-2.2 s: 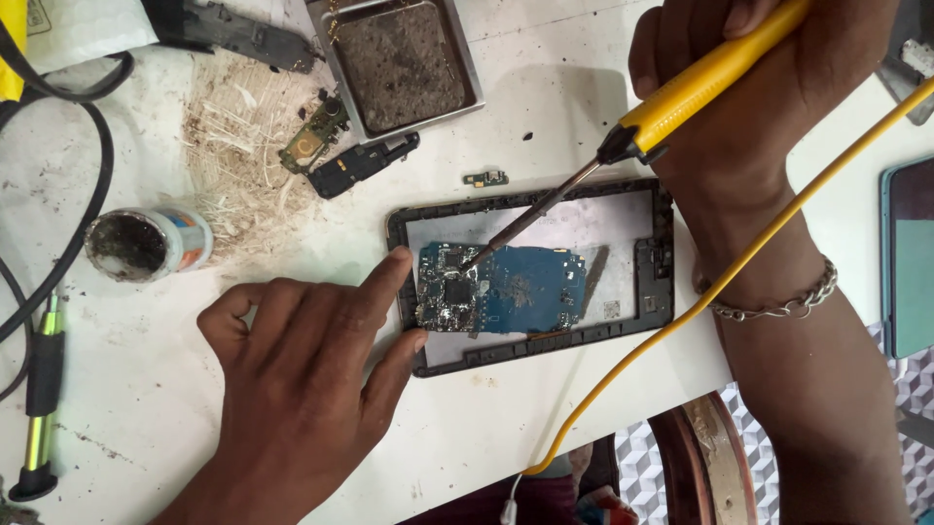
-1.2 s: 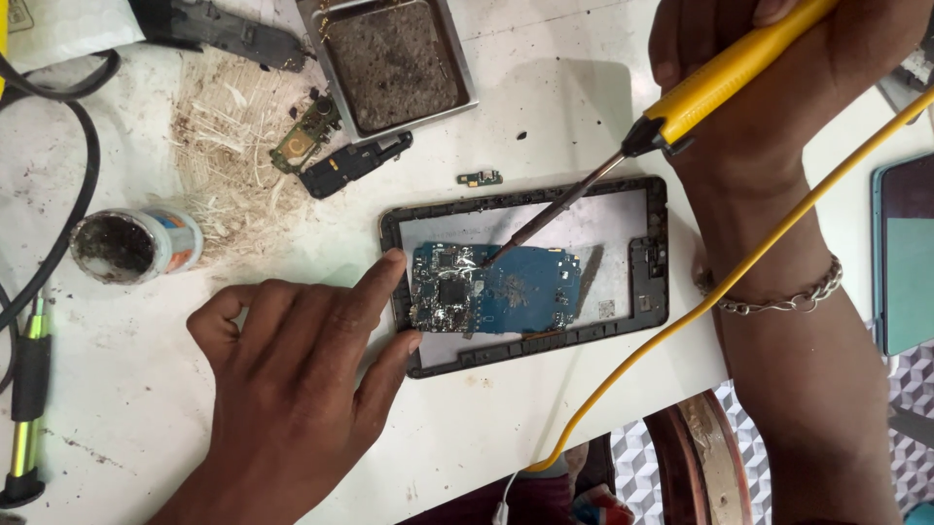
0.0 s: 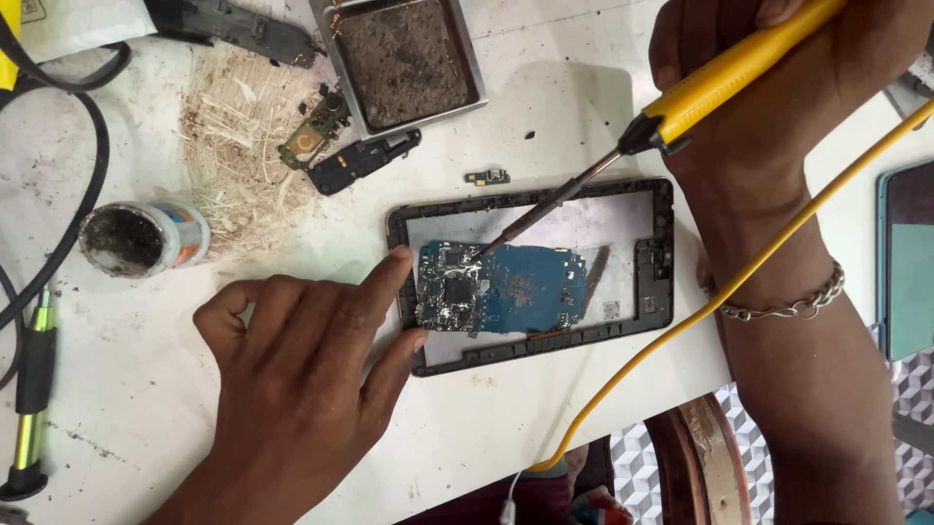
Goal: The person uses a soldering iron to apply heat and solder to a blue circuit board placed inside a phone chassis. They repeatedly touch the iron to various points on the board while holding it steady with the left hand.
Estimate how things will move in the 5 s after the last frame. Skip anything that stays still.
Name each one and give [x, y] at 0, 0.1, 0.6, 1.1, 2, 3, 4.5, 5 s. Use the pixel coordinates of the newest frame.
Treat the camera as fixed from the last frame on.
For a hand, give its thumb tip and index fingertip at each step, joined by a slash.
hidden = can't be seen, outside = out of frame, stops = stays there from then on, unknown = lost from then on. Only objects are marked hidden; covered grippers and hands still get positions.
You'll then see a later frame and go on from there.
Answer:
yellow soldering iron: [696, 93] [693, 92] [669, 99] [669, 101] [695, 94] [675, 100] [694, 101] [698, 92]
left hand: [417, 337]/[396, 252] [418, 337]/[397, 250] [422, 336]/[401, 254] [421, 334]/[409, 264] [421, 334]/[407, 270] stops
right hand: outside/[763, 71] outside/[761, 71] outside/[738, 69] outside/[733, 61] outside/[757, 53] outside/[748, 57] outside/[754, 67] outside/[759, 69]

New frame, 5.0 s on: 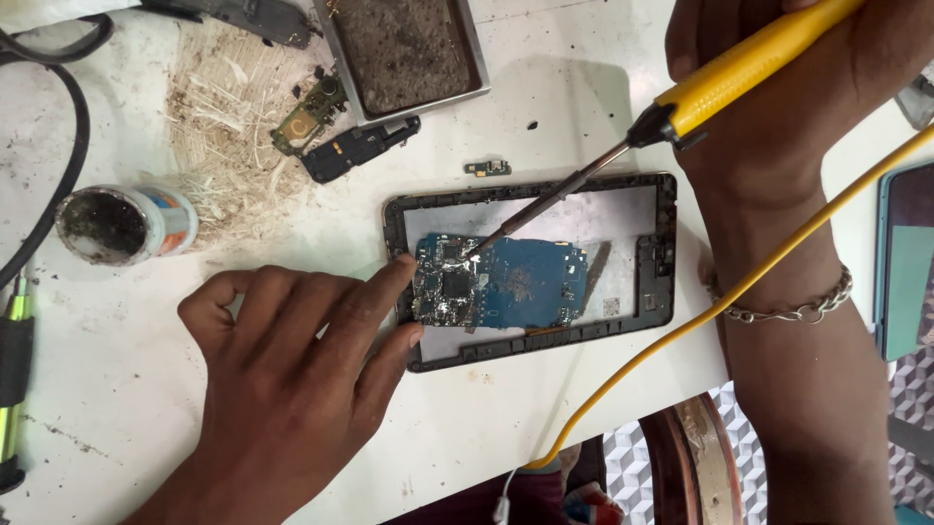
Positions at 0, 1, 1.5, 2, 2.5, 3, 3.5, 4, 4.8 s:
yellow soldering iron: [706, 89] [697, 91] [702, 91] [696, 92] [704, 90] [700, 97] [722, 85] [704, 92] [679, 101]

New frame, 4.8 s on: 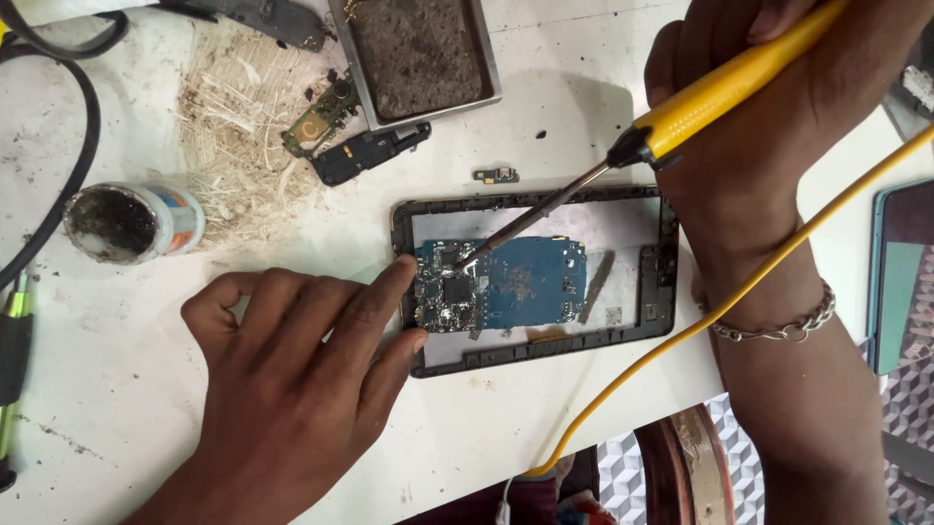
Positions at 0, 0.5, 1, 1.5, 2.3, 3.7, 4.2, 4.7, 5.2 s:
yellow soldering iron: [686, 111] [701, 110] [675, 115] [675, 114] [687, 110] [714, 104] [685, 116] [713, 115] [690, 122]
left hand: [419, 337]/[402, 263] [417, 336]/[403, 264] [421, 335]/[404, 260] [420, 335]/[402, 260] [420, 332]/[411, 276] stops
right hand: outside/[764, 87] outside/[771, 82] outside/[747, 83] [912, 0]/[752, 84] [909, 13]/[767, 56] [917, 15]/[771, 68] [925, 11]/[765, 75] outside/[783, 65] [926, 36]/[770, 69]

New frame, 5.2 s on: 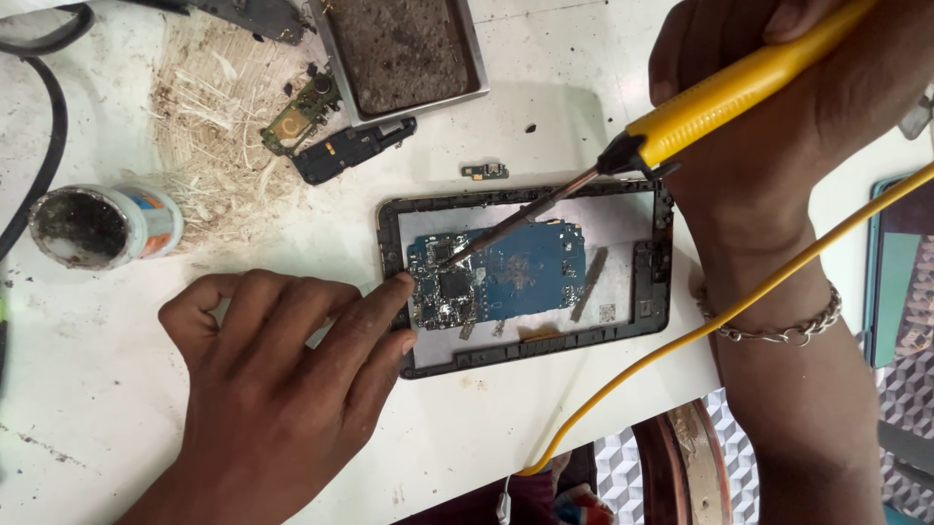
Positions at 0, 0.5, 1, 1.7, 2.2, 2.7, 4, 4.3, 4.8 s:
yellow soldering iron: [682, 118] [705, 118] [720, 115] [728, 111] [717, 107] [716, 112] [699, 97] [690, 97] hidden
blue circuit board: [498, 274] [501, 273] [499, 272] [495, 272] [495, 270] [492, 269] [483, 262] [481, 261] [483, 271]
left hand: [406, 334]/[399, 279] [407, 336]/[399, 281] [399, 342]/[398, 293] [399, 349]/[407, 315] [416, 386]/[447, 333] [425, 388]/[439, 328] [392, 392]/[427, 337] [393, 394]/[427, 333] [397, 381]/[425, 339]
right hand: [921, 28]/[761, 63] outside/[780, 67] outside/[787, 67] outside/[780, 55] outside/[772, 58] outside/[769, 61] outside/[769, 62] outside/[760, 66] unknown

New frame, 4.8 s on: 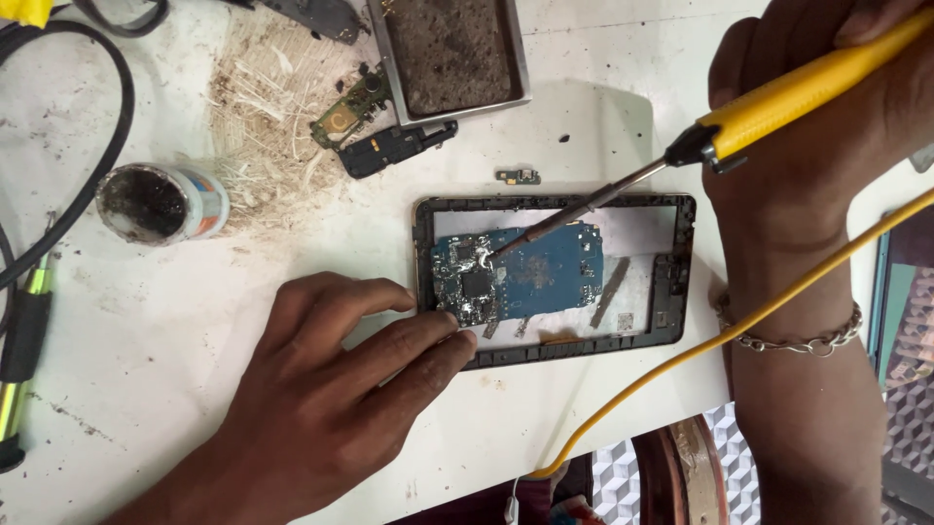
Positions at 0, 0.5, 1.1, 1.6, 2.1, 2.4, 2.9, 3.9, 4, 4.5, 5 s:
yellow soldering iron: hidden hidden [747, 121] [756, 109] [753, 101] [752, 100] [756, 101] [756, 105] [767, 103] [760, 102] [753, 102]
left hand: [427, 378]/[459, 338] [434, 373]/[457, 338] [429, 364]/[454, 330] [424, 351]/[442, 317] [422, 352]/[441, 315] [420, 351]/[440, 314] [423, 351]/[442, 313] [423, 349]/[440, 314] [423, 349]/[440, 314] [423, 347]/[440, 312] [410, 354]/[435, 312]

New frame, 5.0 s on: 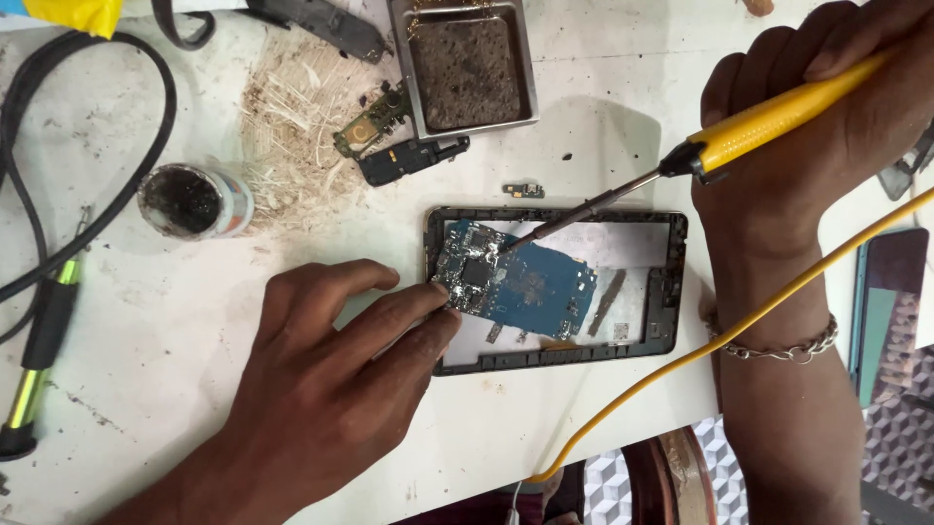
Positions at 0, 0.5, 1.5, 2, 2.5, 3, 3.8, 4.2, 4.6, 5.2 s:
yellow soldering iron: [741, 130] [745, 130] [748, 134] [738, 143] [751, 135] [771, 136] [743, 140] [762, 134] stops
right hand: [909, 25]/[783, 83] [915, 25]/[783, 83] [895, 30]/[775, 87] [887, 29]/[769, 86] [883, 34]/[768, 86] [876, 35]/[764, 87] [871, 42]/[763, 89] [864, 51]/[762, 97] [860, 55]/[756, 101] [861, 59]/[756, 99]

